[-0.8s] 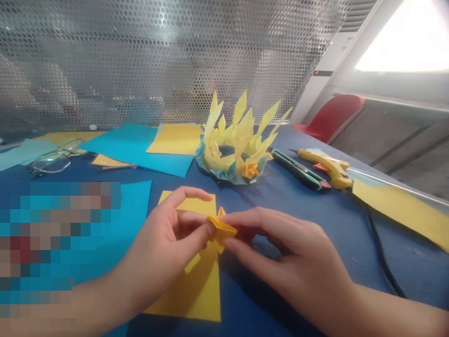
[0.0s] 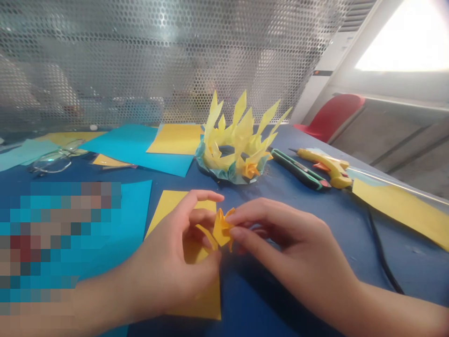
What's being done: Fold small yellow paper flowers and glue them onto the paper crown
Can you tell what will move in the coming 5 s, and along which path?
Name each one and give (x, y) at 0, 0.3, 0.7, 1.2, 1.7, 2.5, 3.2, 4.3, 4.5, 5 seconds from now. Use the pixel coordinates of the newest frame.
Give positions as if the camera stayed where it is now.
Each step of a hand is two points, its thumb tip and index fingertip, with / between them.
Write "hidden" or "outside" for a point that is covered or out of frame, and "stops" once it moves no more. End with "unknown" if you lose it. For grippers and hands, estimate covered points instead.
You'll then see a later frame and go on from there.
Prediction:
small yellow paper flower: (222, 230) (220, 229) (216, 230) (218, 231) (227, 224) (227, 246) (240, 267) (244, 238) (243, 241) (248, 244)
left hand: (228, 249)/(223, 204) (222, 229)/(222, 205) (219, 227)/(224, 210) (222, 227)/(235, 201) (231, 218)/(232, 217) (228, 238)/(256, 232) (244, 244)/(243, 284) (260, 227)/(252, 256) (250, 220)/(260, 239) (261, 228)/(262, 236)
right hand: (231, 228)/(227, 230) (229, 227)/(225, 231) (233, 234)/(224, 242) (240, 231)/(229, 241) (245, 229)/(242, 235) (240, 248)/(236, 258) (289, 297)/(239, 278) (305, 272)/(251, 255) (301, 289)/(250, 261) (287, 304)/(253, 280)

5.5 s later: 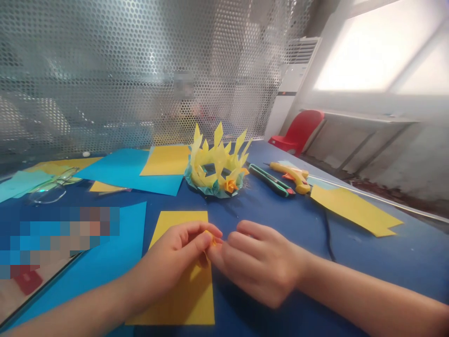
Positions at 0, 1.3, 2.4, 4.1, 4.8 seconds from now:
small yellow paper flower: (213, 242) (200, 266) (210, 243) (199, 248) (192, 231)
yellow hot glue gun: (293, 175) (294, 172) (319, 139) (329, 141) (288, 149)
left hand: (220, 234)/(224, 239) (217, 262)/(224, 273) (212, 237)/(209, 230) (197, 236)/(195, 230) (196, 224)/(195, 220)
right hand: (217, 257)/(217, 256) (304, 169)/(307, 167) (306, 147)/(298, 148) (309, 154)/(310, 151) (276, 158)/(272, 154)

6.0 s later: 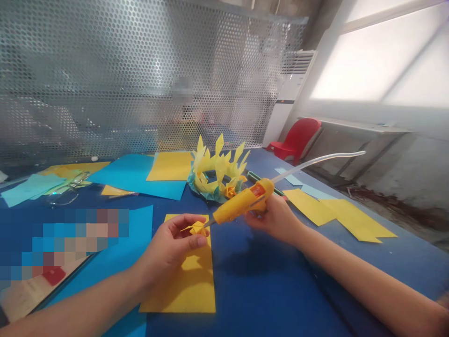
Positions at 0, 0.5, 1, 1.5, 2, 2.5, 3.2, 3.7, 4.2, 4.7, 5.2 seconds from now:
small yellow paper flower: (199, 229) (198, 230) (198, 230) (199, 229) (200, 230) (200, 230) (200, 227) (195, 221) (192, 227) (185, 222) (178, 220)
yellow hot glue gun: (246, 200) (246, 201) (247, 201) (247, 201) (246, 202) (249, 204) (251, 209) (299, 157) (293, 180) (286, 182) (286, 182)
yellow and blue paper crown: (218, 176) (218, 176) (218, 176) (218, 176) (218, 176) (218, 176) (218, 176) (218, 176) (218, 176) (218, 176) (206, 179)
left hand: (215, 233)/(206, 220) (214, 233)/(205, 219) (214, 235)/(205, 220) (214, 236)/(205, 220) (215, 235)/(206, 221) (215, 239)/(205, 222) (213, 234)/(203, 220) (202, 220)/(197, 214) (198, 219)/(189, 218) (185, 220)/(181, 215) (183, 213)/(178, 218)
right hand: (247, 212)/(249, 208) (234, 208)/(246, 210) (236, 205)/(244, 208) (236, 205)/(243, 208) (245, 212)/(248, 211) (249, 211)/(248, 207) (248, 211)/(254, 205) (289, 169)/(292, 166) (288, 170)/(293, 163) (208, 160)/(207, 145) (197, 190)/(198, 180)

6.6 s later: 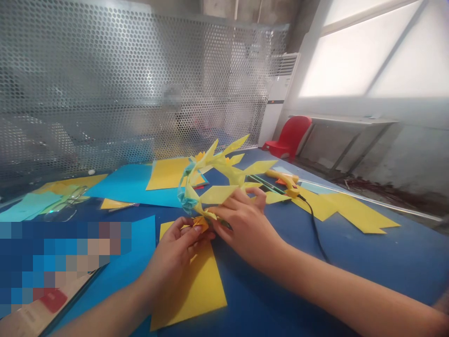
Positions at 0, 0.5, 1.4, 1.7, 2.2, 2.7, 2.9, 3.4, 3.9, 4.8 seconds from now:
small yellow paper flower: (201, 222) (202, 222) (201, 221) (201, 221) (201, 221) (200, 222) (199, 222) (196, 223) (192, 224) (179, 230)
yellow and blue paper crown: (214, 184) (213, 185) (212, 185) (212, 185) (212, 186) (211, 186) (209, 187) (208, 188) (205, 190) (193, 193)
left hand: (206, 221)/(199, 222) (203, 219)/(201, 218) (200, 220)/(200, 218) (199, 220)/(200, 218) (203, 220)/(200, 219) (203, 220)/(201, 219) (204, 221)/(200, 220) (203, 221)/(198, 219) (198, 222)/(194, 220) (182, 225)/(183, 224)
right hand: (213, 214)/(209, 219) (213, 213)/(208, 218) (211, 216)/(207, 220) (211, 215)/(207, 219) (210, 215)/(207, 221) (210, 217)/(207, 224) (210, 222)/(207, 227) (200, 227)/(199, 225) (197, 230)/(199, 231) (184, 234)/(184, 233)

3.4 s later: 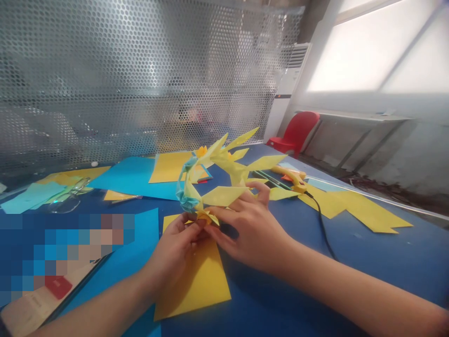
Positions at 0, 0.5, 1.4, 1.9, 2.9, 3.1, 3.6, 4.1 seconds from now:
small yellow paper flower: (205, 217) (200, 218) (186, 224) stops
yellow and blue paper crown: (216, 181) (212, 183) (197, 187) stops
left hand: (213, 215)/(206, 213) (207, 216)/(201, 214) (190, 218)/(190, 218) (189, 217)/(187, 218) (187, 219)/(182, 221) (188, 220)/(184, 219) stops
right hand: (209, 222)/(207, 219) (205, 224)/(207, 225) (191, 228)/(191, 227) (188, 229)/(187, 225) (185, 228)/(190, 232) (186, 228)/(192, 234) (187, 230)/(187, 230) (188, 229)/(189, 231)

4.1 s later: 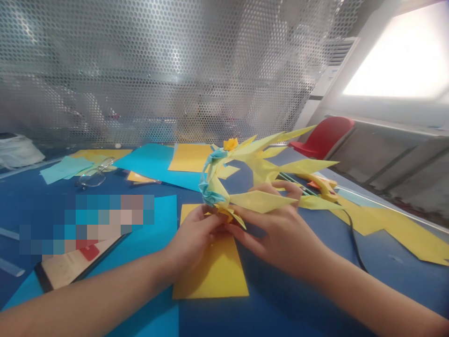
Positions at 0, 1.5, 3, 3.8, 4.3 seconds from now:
small yellow paper flower: (227, 213) (229, 215) (235, 212) (260, 197) (271, 193)
yellow and blue paper crown: (240, 179) (241, 180) (242, 175) (249, 176) (250, 174)
left hand: (233, 210)/(227, 210) (234, 212)/(230, 212) (243, 214)/(241, 210) (255, 223)/(238, 218) (287, 294)/(297, 298)
right hand: (230, 219)/(230, 222) (233, 220)/(231, 220) (254, 209)/(246, 212) (278, 178)/(275, 192) (281, 179)/(272, 184)

